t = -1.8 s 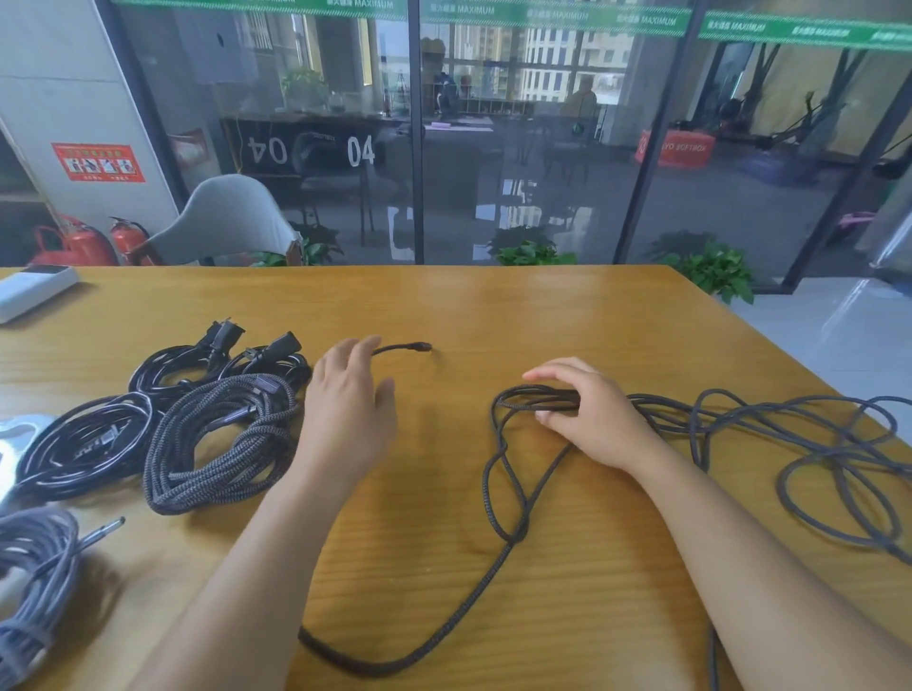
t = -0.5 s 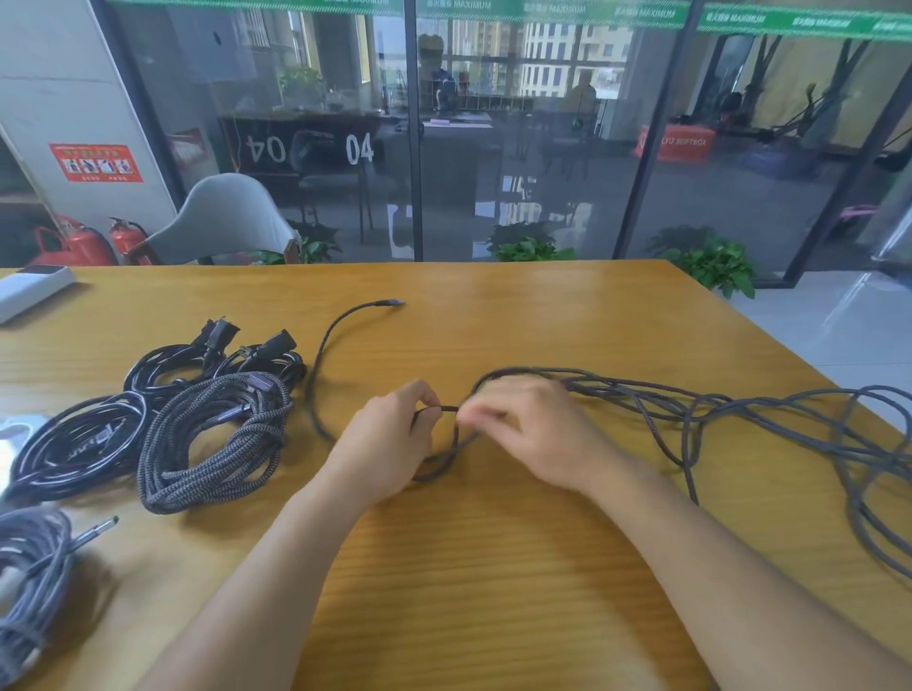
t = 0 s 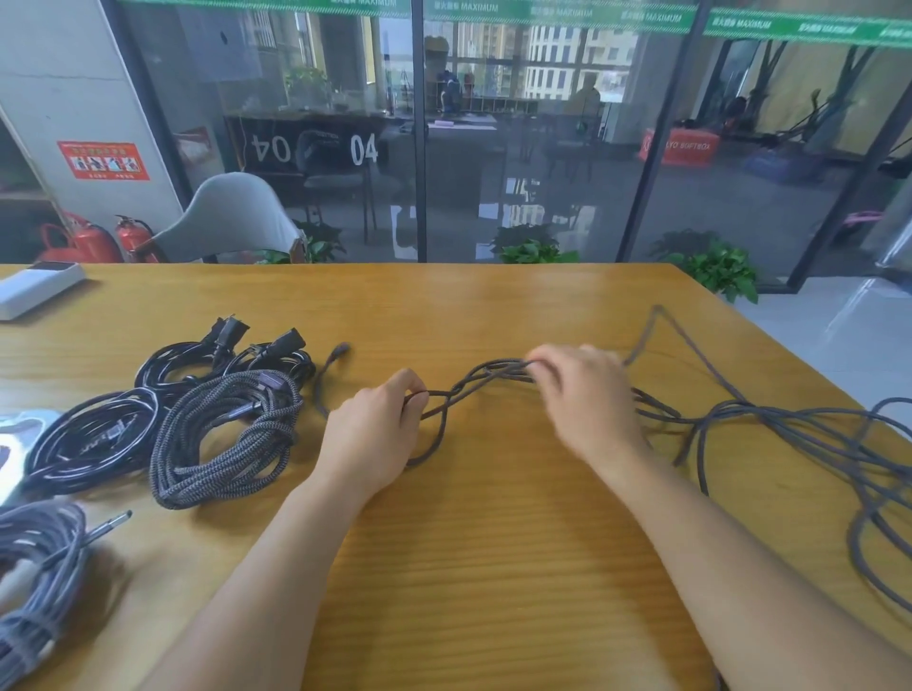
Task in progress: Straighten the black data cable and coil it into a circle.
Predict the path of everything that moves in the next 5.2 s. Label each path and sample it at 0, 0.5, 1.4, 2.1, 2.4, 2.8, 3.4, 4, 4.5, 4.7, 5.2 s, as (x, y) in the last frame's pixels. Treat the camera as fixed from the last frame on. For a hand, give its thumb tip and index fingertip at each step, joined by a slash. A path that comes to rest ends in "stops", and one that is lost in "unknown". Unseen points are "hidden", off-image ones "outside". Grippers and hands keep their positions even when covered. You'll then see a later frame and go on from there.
black braided data cable: (641, 400) (566, 375) (595, 396) (633, 414) (616, 407) (562, 397) (547, 374) (572, 406) (571, 413) (581, 417) (563, 389)
left hand: (421, 388)/(420, 394) (414, 384)/(413, 394) (465, 406)/(442, 364) (283, 324)/(318, 317) (368, 332)/(404, 351) (323, 339)/(376, 362) (304, 339)/(354, 370) (369, 371)/(430, 394) (284, 331)/(295, 368) (312, 333)/(305, 387) (304, 336)/(275, 395)
right hand: (532, 360)/(526, 365) (590, 333)/(588, 343) (587, 354)/(572, 356) (508, 430)/(496, 443) (394, 427)/(391, 440) (353, 458)/(357, 490) (493, 407)/(500, 432) (399, 405)/(383, 391) (378, 463)/(370, 493) (374, 465)/(370, 496) (486, 429)/(506, 463)

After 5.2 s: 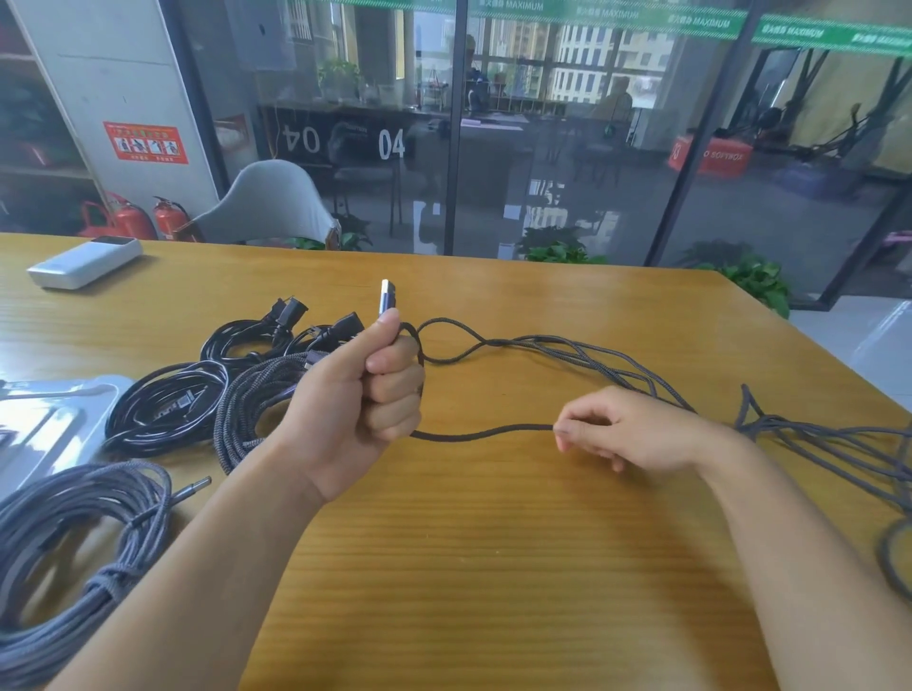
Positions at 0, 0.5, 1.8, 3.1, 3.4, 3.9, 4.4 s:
black braided data cable: (648, 385) (684, 426) (634, 466) (568, 523) (609, 478) (582, 475) (555, 445)
left hand: (396, 317)/(371, 372) (493, 378)/(458, 428) (420, 322)/(414, 377) (474, 346)/(451, 393) (449, 338)/(432, 390) (386, 304)/(368, 362) (515, 376)/(479, 423)
right hand: (551, 423)/(570, 457) (543, 343)/(534, 380) (431, 455)/(468, 535) (518, 355)/(501, 357) (545, 345)/(519, 357) (548, 468)/(577, 474) (541, 315)/(562, 355)

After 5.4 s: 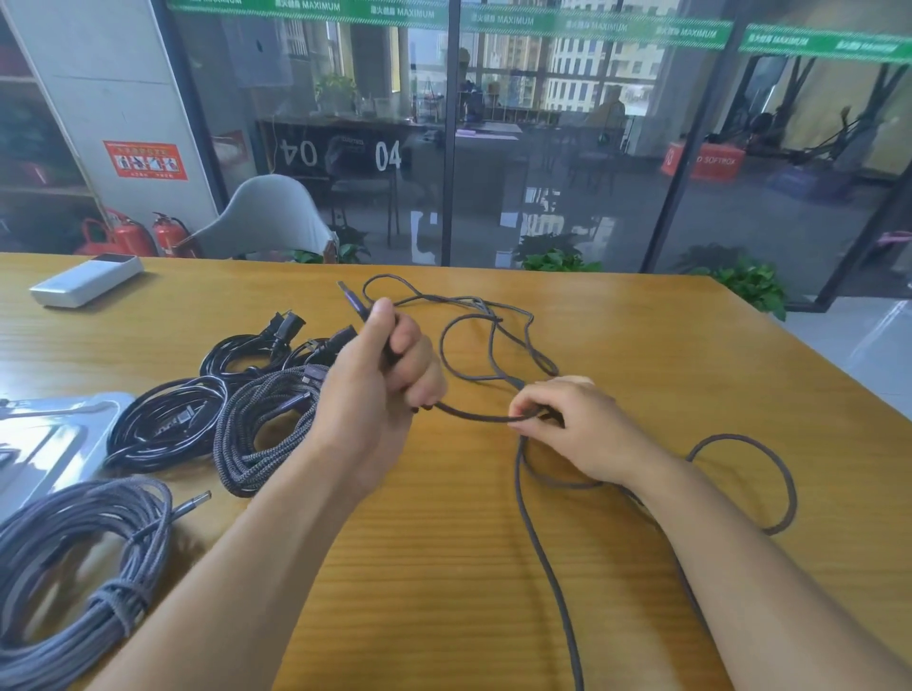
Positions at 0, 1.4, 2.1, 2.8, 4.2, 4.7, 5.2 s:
black braided data cable: (516, 392) (541, 377) (506, 460) (487, 472) (482, 455) (527, 442) (510, 470)
left hand: (386, 299)/(399, 353) (476, 389)/(443, 434) (494, 358)/(479, 437) (472, 381)/(467, 434) (412, 348)/(418, 395) (386, 343)/(396, 386) (421, 356)/(425, 403)
right hand: (510, 420)/(511, 428) (529, 383)/(554, 405) (511, 385)/(489, 411) (483, 432)/(476, 415) (501, 394)/(468, 364) (688, 359)/(677, 370) (484, 390)/(474, 408)

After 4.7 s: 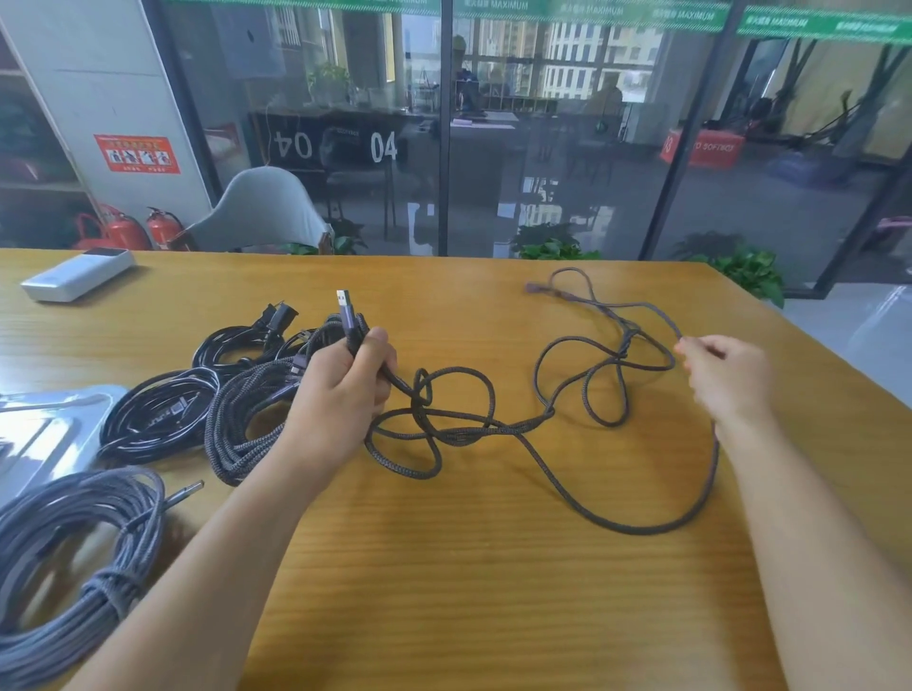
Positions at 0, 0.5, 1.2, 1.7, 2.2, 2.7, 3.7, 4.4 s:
black braided data cable: (520, 427) (501, 455) (591, 363) (565, 436) (584, 493) (562, 477) (612, 477) (614, 518)
left hand: (376, 330)/(387, 373) (411, 342)/(416, 389) (379, 333)/(394, 374) (390, 333)/(400, 379) (401, 325)/(409, 376) (419, 346)/(417, 395) (434, 358)/(411, 411) (409, 321)/(395, 377)
right hand: (682, 344)/(671, 355) (475, 375)/(466, 394) (613, 340)/(606, 362) (564, 319)/(524, 312) (471, 440)/(441, 427) (499, 371)/(493, 363) (517, 345)/(507, 414) (463, 463)/(498, 487)

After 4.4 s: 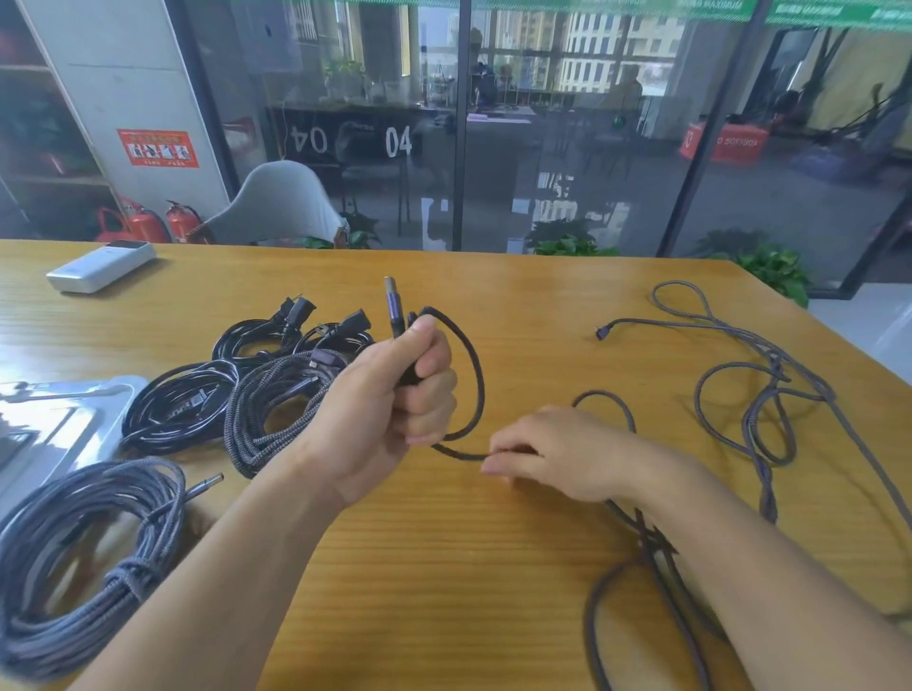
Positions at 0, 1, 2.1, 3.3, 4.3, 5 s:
black braided data cable: (641, 524) (559, 468) (518, 386) (580, 337) (565, 349) (613, 400)
left hand: (432, 317)/(418, 373) (502, 377)/(498, 403) (390, 339)/(377, 372) (389, 332)/(383, 371) (444, 357)/(430, 399) (430, 329)/(407, 382)
right hand: (482, 462)/(517, 487) (526, 387)/(524, 400) (620, 314)/(611, 307) (632, 330)/(610, 354) (506, 367)/(498, 313) (521, 488)/(497, 467)

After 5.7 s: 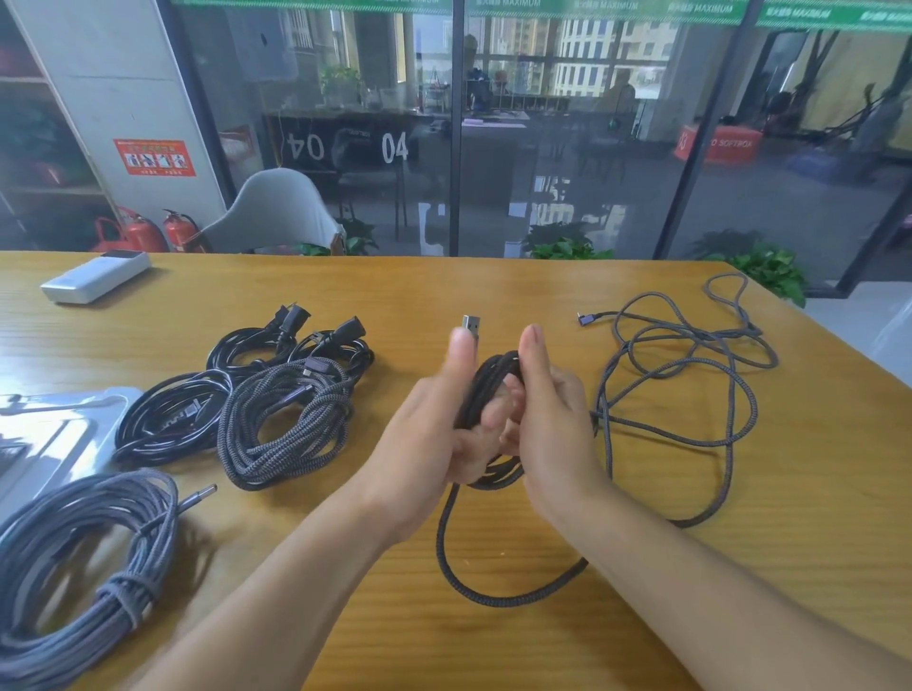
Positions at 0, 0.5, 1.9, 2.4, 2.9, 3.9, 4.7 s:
black braided data cable: (598, 417) (625, 420) (557, 362) (640, 412) (629, 413) (516, 448) (547, 411)
left hand: (478, 334)/(486, 432) (503, 371)/(500, 443) (468, 392)/(476, 437) (493, 394)/(494, 436) (459, 351)/(462, 397) (369, 316)/(394, 356) (342, 313)/(361, 358)
right hand: (534, 328)/(500, 411) (537, 329)/(520, 381) (535, 396)/(563, 419) (520, 354)/(491, 366) (493, 383)/(474, 357) (486, 386)/(473, 396) (644, 334)/(644, 324)

